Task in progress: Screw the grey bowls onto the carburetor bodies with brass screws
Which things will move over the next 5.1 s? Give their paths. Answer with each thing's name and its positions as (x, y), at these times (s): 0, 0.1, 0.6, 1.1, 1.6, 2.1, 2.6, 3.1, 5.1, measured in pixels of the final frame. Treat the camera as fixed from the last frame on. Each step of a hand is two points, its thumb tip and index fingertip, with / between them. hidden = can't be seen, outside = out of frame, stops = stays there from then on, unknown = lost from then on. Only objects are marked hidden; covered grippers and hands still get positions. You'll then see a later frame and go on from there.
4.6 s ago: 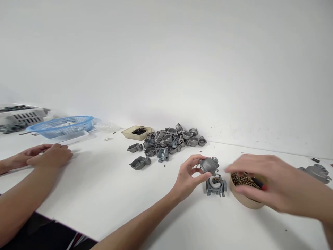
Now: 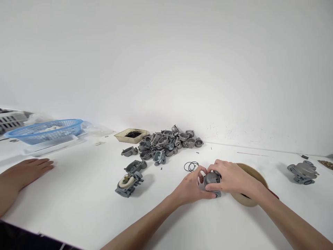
grey carburetor bowl: (212, 179) (212, 180) (211, 180) (211, 184) (213, 186) (213, 187) (213, 188) (213, 187) (214, 192)
carburetor body with white float: (211, 187) (212, 188) (211, 188) (212, 192) (212, 194) (213, 195) (212, 195) (212, 195) (210, 192)
red-handled screwdriver: (272, 193) (269, 192) (257, 184) (247, 174) (255, 181) stops
left hand: (214, 198)/(207, 177) (215, 196)/(210, 172) (212, 194)/(211, 175) (213, 195)/(210, 178) (216, 200)/(213, 181) (216, 202)/(213, 182) (216, 202)/(213, 182) (216, 203)/(214, 178) (218, 216)/(218, 184)
right hand: (208, 187)/(209, 181) (211, 182)/(210, 173) (250, 173)/(253, 179) (251, 178)/(245, 181) (245, 180)/(244, 185) (243, 176)/(238, 179) (232, 194)/(220, 194) (230, 193)/(217, 193) (247, 188)/(241, 190)

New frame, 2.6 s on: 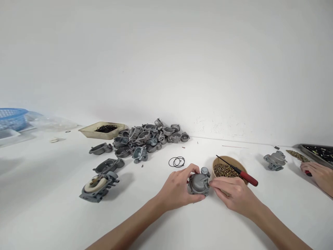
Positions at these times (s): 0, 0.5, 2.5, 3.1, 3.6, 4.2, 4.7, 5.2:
grey carburetor bowl: (199, 183) (199, 182) (199, 187) (198, 191) (203, 189) stops
carburetor body with white float: (197, 190) (197, 190) (194, 192) (194, 197) (198, 196) stops
brass screw: hidden hidden hidden hidden (220, 182) (202, 201) (200, 200) hidden
left hand: (201, 196)/(199, 177) (201, 196)/(199, 173) (202, 209)/(203, 178) (197, 217)/(207, 177) (210, 214)/(206, 180) (213, 210)/(208, 179) (213, 209)/(208, 180) (202, 205)/(212, 180)
right hand: (217, 186)/(206, 188) (215, 186)/(202, 187) (230, 179)/(225, 181) (228, 174)/(225, 180) (228, 182)/(220, 185) (210, 199)/(204, 208) (205, 204)/(199, 207) (231, 174)/(226, 171)

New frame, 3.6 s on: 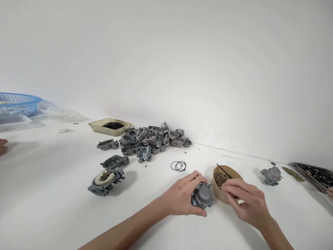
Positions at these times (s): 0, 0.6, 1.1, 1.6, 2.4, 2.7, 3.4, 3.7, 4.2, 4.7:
grey carburetor bowl: (204, 194) (204, 194) (205, 194) (205, 195) (207, 196) (207, 197) (208, 205) (207, 203) stops
carburetor body with white float: (199, 201) (198, 200) (199, 200) (198, 200) (203, 202) (201, 201) (200, 208) (200, 205) stops
red-handled screwdriver: (230, 177) (230, 177) (230, 177) (235, 182) (246, 170) (254, 180) (242, 193) (241, 194) stops
brass screw: (222, 188) (204, 205) (202, 204) hidden hidden hidden (215, 209) stops
left hand: (210, 219)/(208, 187) (213, 216)/(209, 186) (213, 214)/(209, 186) (202, 210)/(213, 187) (204, 211)/(215, 184) (211, 212)/(215, 188) (210, 215)/(218, 196) (211, 214)/(218, 193) (210, 213)/(217, 193) (208, 211)/(216, 191)
right hand: (229, 189)/(222, 192) (212, 203)/(206, 212) (207, 208)/(201, 211) (231, 182)/(227, 179) (253, 169)/(252, 166) (264, 173)/(263, 174) (254, 182)/(250, 184) (251, 183)/(247, 185) stops

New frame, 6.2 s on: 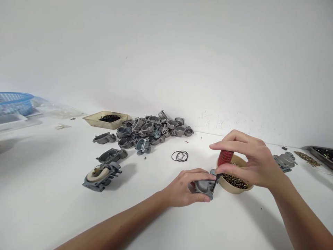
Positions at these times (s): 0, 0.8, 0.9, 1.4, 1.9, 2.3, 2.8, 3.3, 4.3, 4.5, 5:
grey carburetor bowl: (204, 185) (204, 186) (204, 186) (204, 187) (204, 187) (205, 188) (203, 187) (209, 194) (209, 182) stops
carburetor body with white float: (200, 190) (199, 191) (199, 191) (199, 191) (199, 191) (199, 192) (201, 198) (199, 198) (205, 189) stops
red-handled screwdriver: (222, 167) (219, 169) (220, 170) (220, 169) (222, 167) (223, 172) (233, 165) (235, 154) (213, 155) (213, 156) (210, 162)
left hand: (214, 201)/(217, 181) (213, 203)/(217, 180) (213, 203)/(217, 180) (213, 203)/(218, 180) (213, 205)/(217, 181) (213, 206)/(218, 182) (208, 205)/(215, 182) (208, 208)/(214, 193) (212, 204)/(208, 176) stops
right hand: (219, 166)/(209, 150) (224, 164)/(209, 150) (223, 166)/(213, 151) (225, 165)/(216, 154) (224, 164)/(216, 153) (226, 170)/(220, 163) (239, 157)/(235, 147) (242, 144)/(245, 133) (217, 147)/(213, 135) (217, 149)/(211, 136) (216, 160)/(205, 146)

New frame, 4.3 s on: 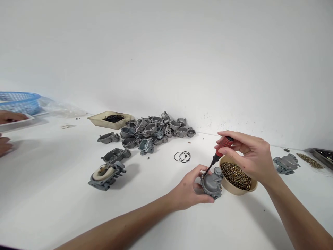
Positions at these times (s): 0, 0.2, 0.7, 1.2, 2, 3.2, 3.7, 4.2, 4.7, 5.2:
carburetor body with white float: (208, 190) (208, 190) (208, 190) (206, 191) (207, 195) (208, 194) (208, 194) (208, 193) (209, 196) (211, 194)
red-handled screwdriver: (217, 156) (217, 157) (215, 163) (213, 176) (211, 165) (212, 168) (214, 164) (244, 151) (242, 171) (240, 175)
left hand: (215, 204)/(210, 176) (215, 205)/(210, 176) (217, 205)/(210, 175) (217, 205)/(213, 173) (215, 207)/(214, 173) (216, 207)/(216, 173) (215, 207)/(216, 174) (213, 209)/(213, 169) (211, 208)/(215, 170) (207, 212)/(209, 170)
right hand: (220, 149)/(217, 137) (220, 150)/(216, 138) (220, 161)/(211, 147) (219, 176)/(199, 169) (213, 166)/(205, 148) (214, 173)/(200, 151) (212, 166)/(205, 148) (249, 150)/(257, 143) (248, 175)/(247, 181) (230, 196)/(225, 184)

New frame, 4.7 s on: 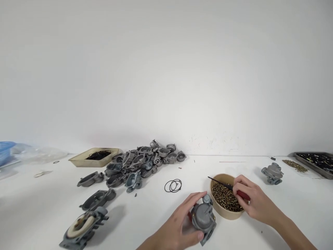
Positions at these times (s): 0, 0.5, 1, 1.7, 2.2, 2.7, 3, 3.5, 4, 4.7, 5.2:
grey carburetor bowl: (203, 216) (205, 207) (206, 215) (217, 213) (293, 166) (296, 183) (296, 185) (294, 184) (294, 185) stops
carburetor body with white float: (202, 226) (204, 223) (203, 227) (208, 215) (282, 167) (294, 191) (295, 194) (292, 193) (293, 194) stops
carburetor body with white float: (83, 228) (83, 228) (83, 228) (83, 228) (83, 228) (83, 228) (83, 228) (83, 228) (83, 228) (86, 229) (95, 234)
left hand: (204, 241)/(206, 194) (204, 249)/(202, 195) outside/(204, 203) (209, 225)/(208, 206) (193, 204)/(178, 212) (192, 203)/(177, 208) (193, 204)/(177, 209) (193, 205)/(178, 213) (191, 203)/(177, 212) (93, 221)/(84, 213) (99, 229)/(99, 214)
right hand: (238, 192)/(238, 199) (222, 220)/(214, 207) (211, 228)/(208, 204) (215, 224)/(214, 205) (283, 168)/(293, 153) (289, 186)/(289, 173) (288, 188)/(290, 177) (285, 186)/(288, 174) (282, 171)/(282, 170) (235, 194)/(229, 192) (235, 192)/(231, 193)

